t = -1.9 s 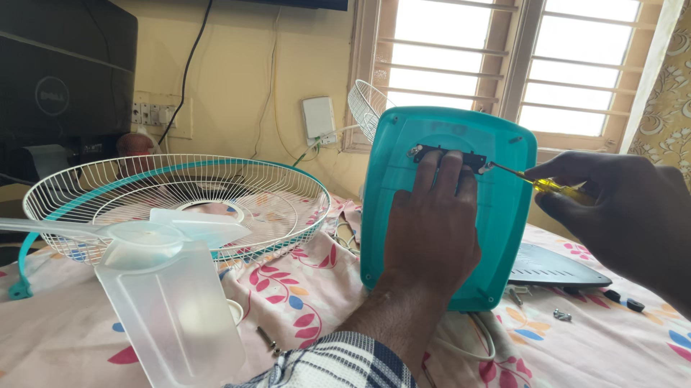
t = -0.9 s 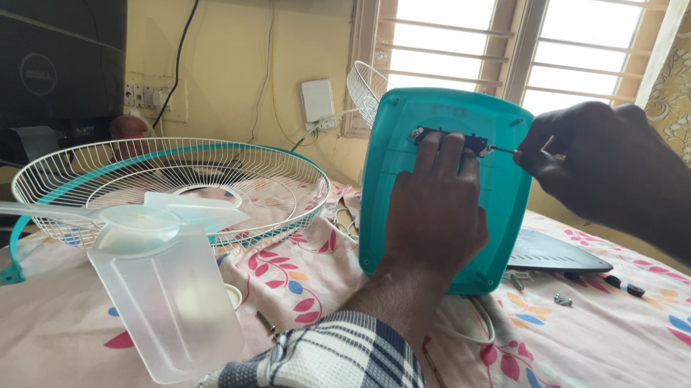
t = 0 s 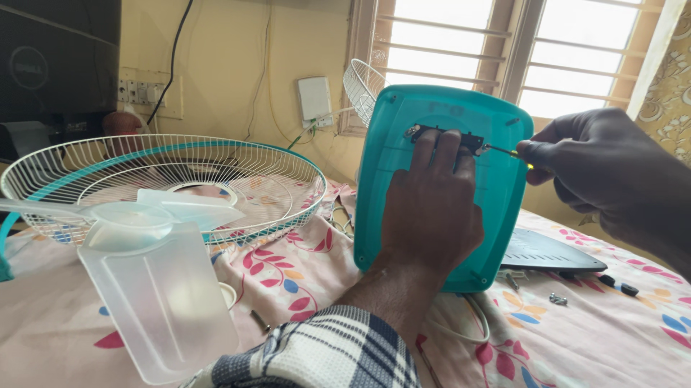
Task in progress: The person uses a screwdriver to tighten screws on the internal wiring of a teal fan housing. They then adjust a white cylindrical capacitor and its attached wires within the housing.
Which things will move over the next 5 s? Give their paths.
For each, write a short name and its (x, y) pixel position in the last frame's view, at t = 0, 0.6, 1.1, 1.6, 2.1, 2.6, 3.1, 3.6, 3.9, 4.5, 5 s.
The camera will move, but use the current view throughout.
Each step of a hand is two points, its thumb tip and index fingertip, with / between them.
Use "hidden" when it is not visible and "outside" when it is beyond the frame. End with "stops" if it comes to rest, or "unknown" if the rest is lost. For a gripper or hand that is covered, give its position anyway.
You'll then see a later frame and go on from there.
yellow-handled screwdriver: (520, 157) (534, 156) (516, 149) (518, 155) (536, 170) (534, 161) (519, 155) (521, 158) (538, 174) (504, 144) (499, 144)
teal fan housing: (443, 188) (443, 188) (444, 186) (442, 187) (443, 187) (444, 186) (445, 188) (447, 189) (452, 189) (452, 194) (457, 198)
left hand: (461, 202)/(459, 152) (460, 202)/(464, 153) (463, 201)/(463, 153) (459, 201)/(462, 154) (456, 202)/(460, 155) (459, 204)/(464, 155) (459, 203)/(463, 156) (460, 207)/(462, 157) (460, 224)/(469, 156) (447, 196)/(443, 161) (450, 155)/(397, 134)
right hand: (522, 147)/(530, 168) (520, 173)/(520, 158) (519, 158)/(518, 158) (522, 153)/(526, 163) (527, 143)/(528, 158) (525, 176)/(539, 169) (513, 165)/(517, 163) (525, 160)/(522, 174) (537, 181)/(528, 173) (524, 147)/(517, 149) (506, 148)/(505, 139)

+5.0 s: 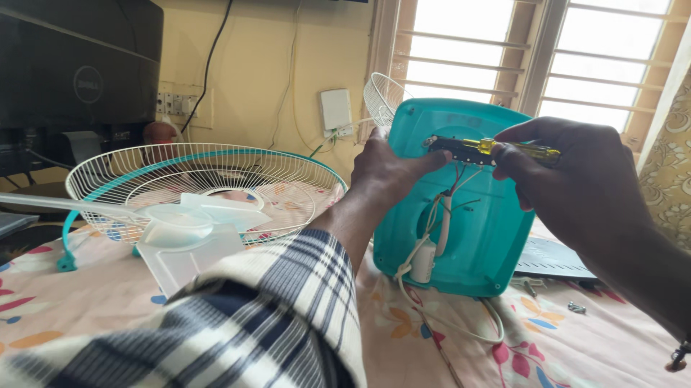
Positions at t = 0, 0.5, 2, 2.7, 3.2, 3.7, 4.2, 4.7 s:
teal fan housing: (458, 197) (460, 195) (476, 196) stops
left hand: (451, 159)/(404, 140) (452, 153)/(410, 149) (473, 157)/(419, 174) stops
right hand: (498, 151)/(498, 144) (493, 158)/(494, 144) (489, 166)/(512, 156) (489, 158)/(504, 137) (494, 159)/(506, 142) (486, 156)/(503, 135) (498, 133)/(515, 148) (492, 165)/(501, 143)

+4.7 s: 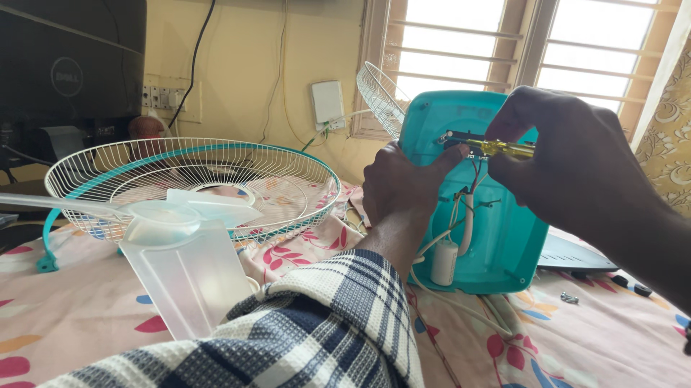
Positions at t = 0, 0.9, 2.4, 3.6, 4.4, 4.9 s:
yellow-handled screwdriver: (493, 147) (488, 143) (480, 147) (474, 147) (485, 137) (479, 144)
left hand: (470, 152)/(421, 169) (465, 154)/(419, 166) (467, 152)/(405, 130) stops
right hand: (494, 163)/(502, 140) (487, 123)/(501, 127) (492, 141)/(501, 139) (488, 147)/(487, 148) (479, 147)/(481, 138) (482, 133)/(484, 136)

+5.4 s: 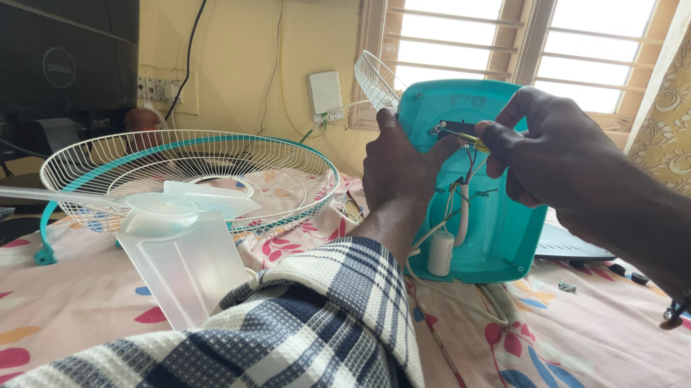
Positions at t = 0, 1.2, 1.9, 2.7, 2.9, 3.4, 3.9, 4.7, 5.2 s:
yellow-handled screwdriver: (478, 142) (475, 137) (486, 141) (473, 141) (487, 147) (491, 145) (501, 132) (471, 137) (475, 138)
right hand: (486, 129)/(492, 141) (488, 132)/(502, 173) (481, 156)/(493, 145) (490, 139)/(495, 147) (493, 137)/(475, 137) (497, 156)/(501, 148) (493, 149)/(506, 129) (480, 146)/(494, 152) (491, 146)/(500, 149)

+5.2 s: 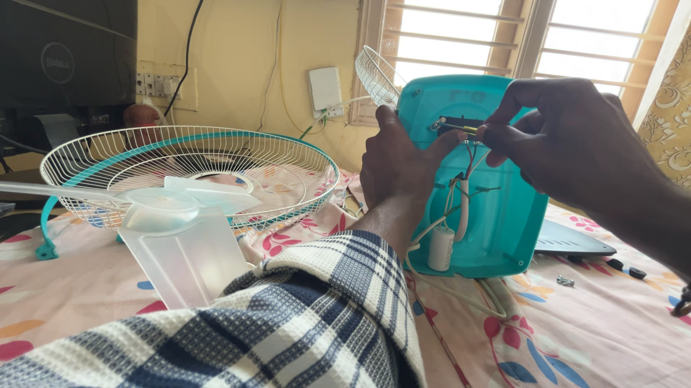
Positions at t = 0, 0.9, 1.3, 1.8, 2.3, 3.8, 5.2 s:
yellow-handled screwdriver: (474, 130) (471, 130) (468, 128) (466, 132) (479, 138) (494, 131) (473, 123)
right hand: (490, 138)/(499, 142) (478, 135)/(488, 131) (477, 120)/(485, 140) (473, 135)/(473, 142) (467, 151)/(468, 145) (498, 150)/(509, 130) (478, 120)/(496, 125)

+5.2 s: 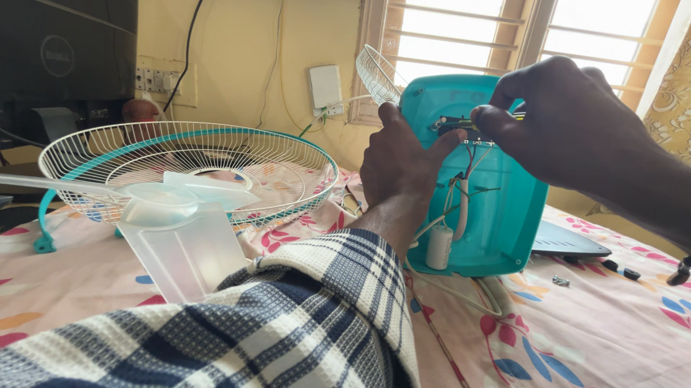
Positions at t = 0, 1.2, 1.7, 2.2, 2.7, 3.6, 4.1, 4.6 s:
yellow-handled screwdriver: (475, 121) (489, 126) (480, 127) (482, 123) (473, 125) (463, 124) (460, 130) (483, 131)
right hand: (480, 117)/(499, 123) (503, 134)/(502, 128) (494, 138)/(497, 127) (483, 138)/(476, 134) (483, 115)/(480, 131) (465, 135)/(474, 131) (464, 127)/(465, 132) (479, 140)/(486, 134)

